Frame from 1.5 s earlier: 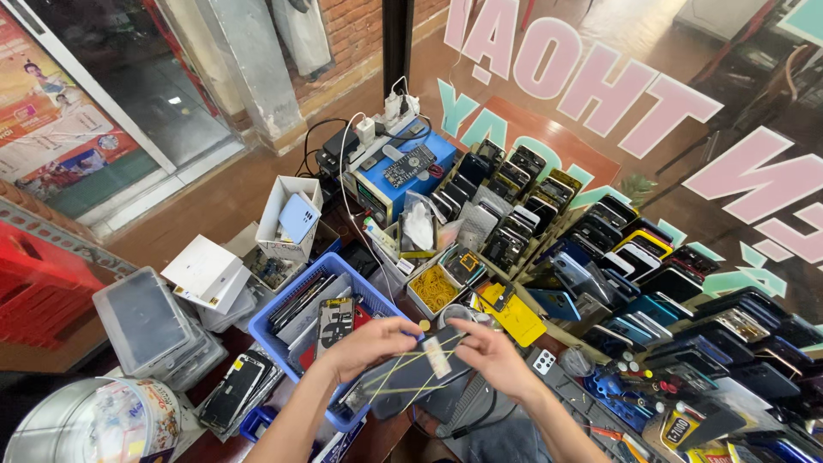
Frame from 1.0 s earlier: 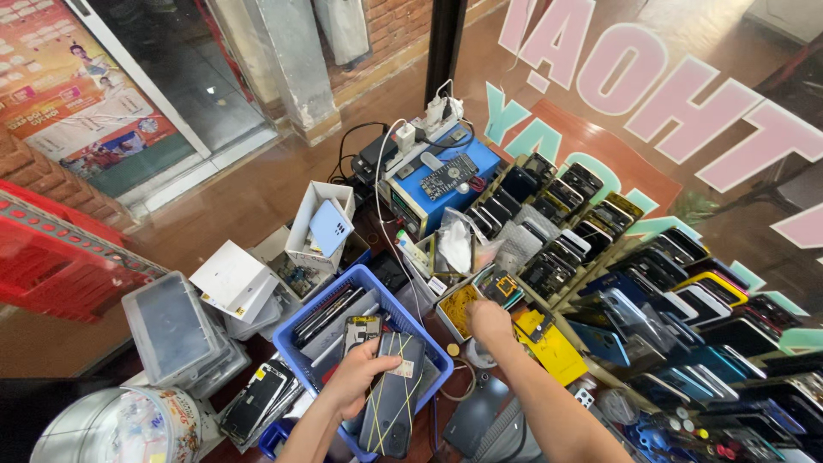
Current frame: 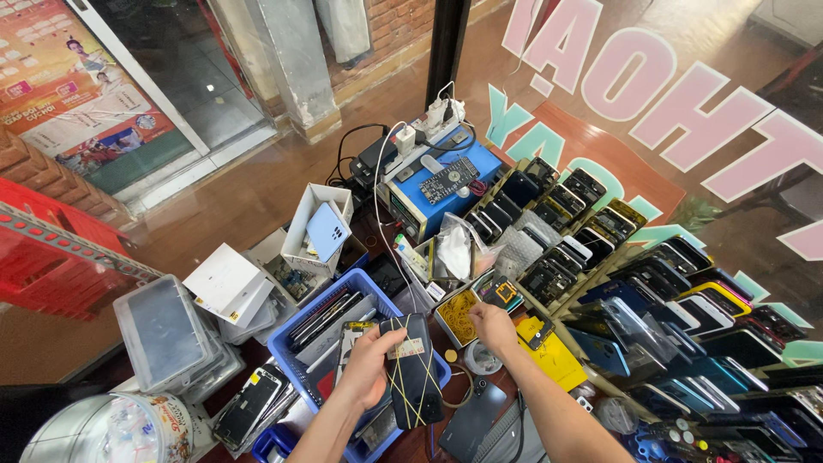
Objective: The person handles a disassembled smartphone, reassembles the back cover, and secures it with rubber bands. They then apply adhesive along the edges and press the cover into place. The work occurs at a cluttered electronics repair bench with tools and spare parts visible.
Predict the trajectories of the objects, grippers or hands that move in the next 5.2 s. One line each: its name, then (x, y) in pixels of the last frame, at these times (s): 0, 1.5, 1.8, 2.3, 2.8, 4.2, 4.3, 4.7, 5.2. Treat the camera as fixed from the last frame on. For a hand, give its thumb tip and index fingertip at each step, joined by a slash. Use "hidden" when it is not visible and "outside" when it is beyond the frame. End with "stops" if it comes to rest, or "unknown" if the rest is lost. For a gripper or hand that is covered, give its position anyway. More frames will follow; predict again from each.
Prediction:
dark smartphone wrapped in yellow rubber bands: (411, 370) (463, 411) (500, 448) (509, 444) (481, 351) outside outside outside outside
yellow rubber band: (468, 315) (484, 329) (517, 362) (536, 402) (507, 408) hidden hidden hidden hidden
left hand: (401, 331)/(407, 330) (472, 371)/(475, 351) (513, 400)/(517, 356) (515, 375)/(525, 369) (464, 285)/(483, 284) outside outside outside outside
right hand: (470, 316)/(472, 314) (498, 347)/(492, 334) (534, 378)/(529, 359) (547, 426)/(560, 387) (529, 459)/(549, 424) outside outside outside outside

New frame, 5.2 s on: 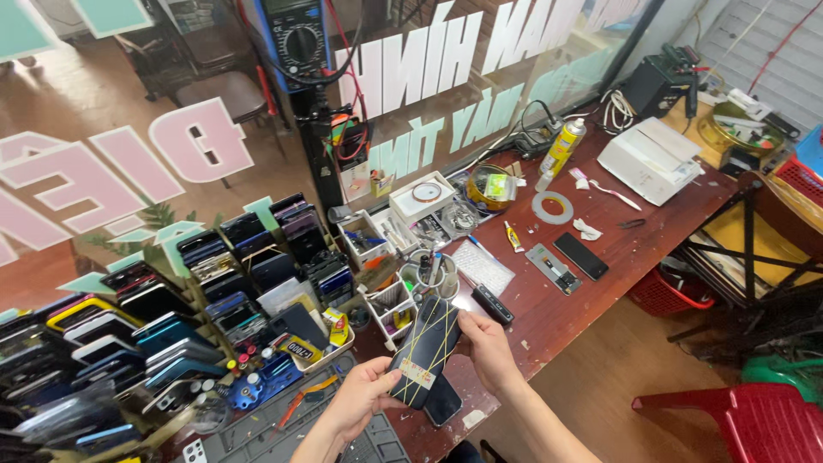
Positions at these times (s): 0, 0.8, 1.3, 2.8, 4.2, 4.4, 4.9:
dark smartphone wrapped in yellow rubber bands: (426, 351) (513, 283) (532, 266) (533, 243) (527, 256) (527, 256) (549, 202)
small SIM card tray: hidden hidden hidden (520, 225) (516, 223) (516, 226) (569, 194)
left hand: (400, 371)/(411, 372) (502, 252)/(505, 257) (528, 283)/(531, 280) (519, 225)/(539, 227) (513, 236)/(532, 242) (514, 236)/(533, 243) (563, 206)/(534, 201)
right hand: (463, 313)/(443, 320) (525, 253)/(516, 263) (546, 264)/(535, 269) (535, 220)/(527, 214) (516, 230)/(513, 222) (517, 233)/(515, 225) (568, 197)/(563, 196)

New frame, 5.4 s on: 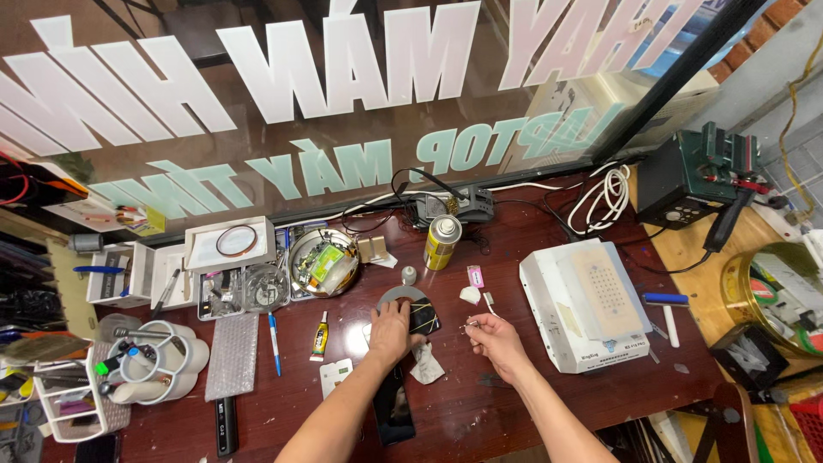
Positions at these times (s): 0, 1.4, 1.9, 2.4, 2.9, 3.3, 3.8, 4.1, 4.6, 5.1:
dark smartphone wrapped in yellow rubber bands: (418, 316) (368, 360) (419, 329) (419, 327) (422, 332) (430, 341) (443, 345) (448, 346) (436, 311) (357, 297)
small SIM card tray: (468, 325) (446, 339) (486, 311) (490, 307) (452, 320) (453, 338) (457, 339) hidden hidden hidden
crumpled grayish-white wipe: (426, 365) (426, 365) (426, 365) (426, 365) (426, 365) hidden hidden hidden hidden (453, 342)
left hand: (423, 336)/(408, 302) (438, 340)/(446, 335) (417, 325)/(410, 305) (411, 332)/(408, 316) (409, 341)/(414, 330) (418, 346)/(421, 335) (435, 348)/(432, 336) (437, 347)/(437, 337) (434, 308)/(431, 296) (346, 292)/(349, 282)
right hand: (467, 331)/(466, 325) (446, 340)/(445, 325) (481, 316)/(483, 301) (491, 318)/(495, 306) (457, 321)/(461, 307) (459, 332)/(459, 320) (467, 335)/(464, 325) (479, 337)/(473, 327) (480, 303)/(494, 251) (453, 338)/(455, 346)

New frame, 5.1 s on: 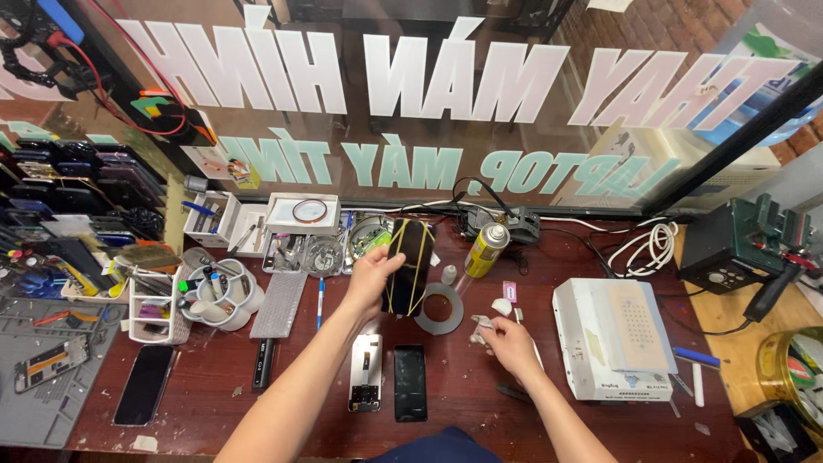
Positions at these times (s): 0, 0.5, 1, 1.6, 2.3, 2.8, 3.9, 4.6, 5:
dark smartphone wrapped in yellow rubber bands: (408, 268) (423, 305) (441, 300) (435, 299) (408, 300) (420, 313) (432, 308) (439, 313) (468, 322)
crumpled grayish-white wipe: (481, 331) (490, 324) hidden hidden (484, 324) (486, 317) (496, 232) (497, 260) (485, 328)
left hand: (400, 259)/(404, 252) (416, 301)/(414, 294) (438, 299)/(452, 287) (407, 283)/(453, 285) (390, 281)/(420, 289) (421, 304)/(421, 282) (434, 303)/(444, 289) (440, 308)/(448, 291) (472, 319)/(482, 300)
right hand: (481, 330)/(481, 338) (448, 325)/(439, 317) (447, 333)/(455, 305) (455, 348)/(447, 323) (504, 321)/(507, 309) (490, 317)/(492, 317) (495, 235)/(490, 228) (511, 261)/(516, 247) (491, 327)/(489, 319)

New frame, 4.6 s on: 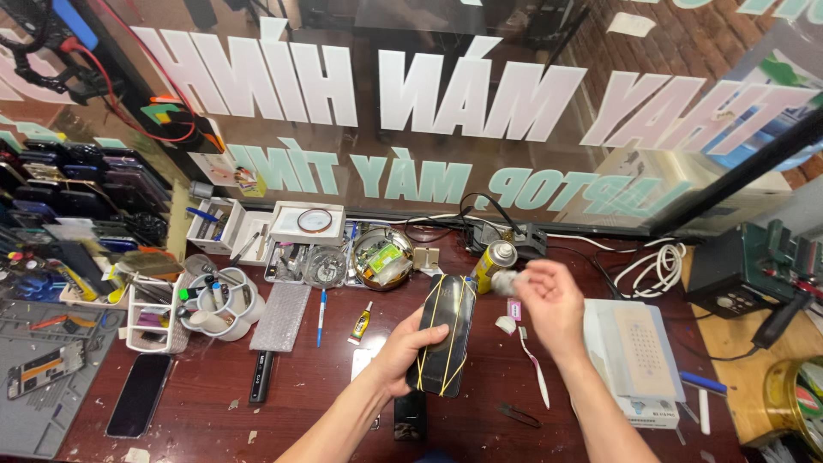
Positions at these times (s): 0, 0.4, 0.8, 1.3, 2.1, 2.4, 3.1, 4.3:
dark smartphone wrapped in yellow rubber bands: (444, 334) (474, 346) (476, 346) (471, 336) (459, 340) (465, 337) (466, 330) (465, 327)
crumpled grayish-white wipe: (505, 282) (492, 354) (512, 331) (489, 368) (481, 354) (495, 326) (500, 332) (535, 304)
left hand: (446, 329)/(454, 312) (479, 343)/(489, 324) (481, 343)/(491, 326) (477, 335)/(485, 318) (466, 335)/(476, 325) (466, 334)/(475, 322) (470, 324)/(479, 310) (473, 322)/(470, 303)
right hand: (520, 284)/(525, 269) (498, 353)/(497, 344) (507, 339)/(508, 339) (492, 347)/(491, 341) (485, 341)/(485, 340) (488, 334)/(487, 335) (509, 343)/(508, 336) (537, 300)/(533, 293)

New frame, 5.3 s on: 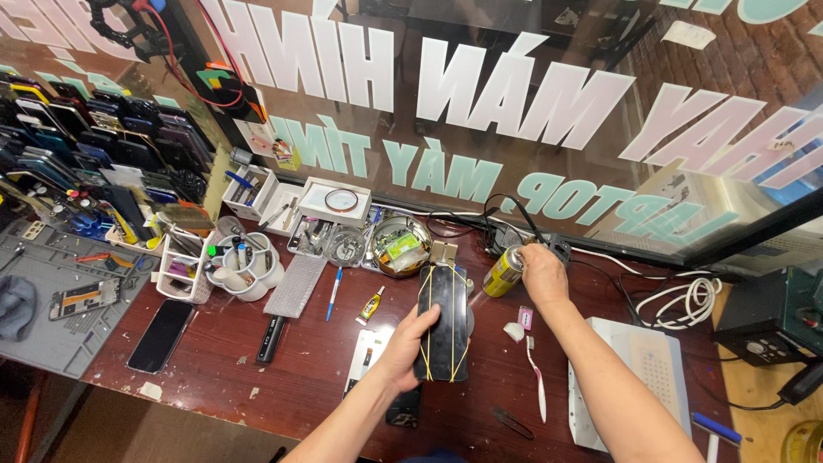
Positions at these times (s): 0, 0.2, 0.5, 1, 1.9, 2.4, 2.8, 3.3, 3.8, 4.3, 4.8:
dark smartphone wrapped in yellow rubber bands: (442, 323) (441, 322) (444, 320) (463, 336) (473, 326) (462, 310) (456, 305) (474, 332) (482, 344) (470, 349) (397, 327)
crumpled grayish-white wipe: (518, 256) (520, 256) (475, 314) (477, 366) (486, 377) (486, 361) (491, 344) (495, 316) (520, 316) (508, 334) (487, 295)
left hand: (439, 310)/(450, 303) (447, 315)/(454, 304) (448, 313)/(458, 302) (470, 331)/(477, 319) (481, 320)/(487, 310) (469, 303)/(470, 291) (466, 298)/(462, 282) (482, 330)/(485, 309) (488, 344)/(496, 326) (478, 347)/(486, 334) (398, 321)/(403, 312)
right hand: (525, 257)/(519, 252) (525, 255)/(522, 250) (489, 309)/(485, 299) (478, 354)/(480, 344) (488, 377)/(487, 367) (490, 360)/(493, 350) (494, 343)/(494, 336) (499, 326)/(500, 320) (516, 330)/(518, 324) (515, 338)/(514, 336) (490, 291)/(490, 285)

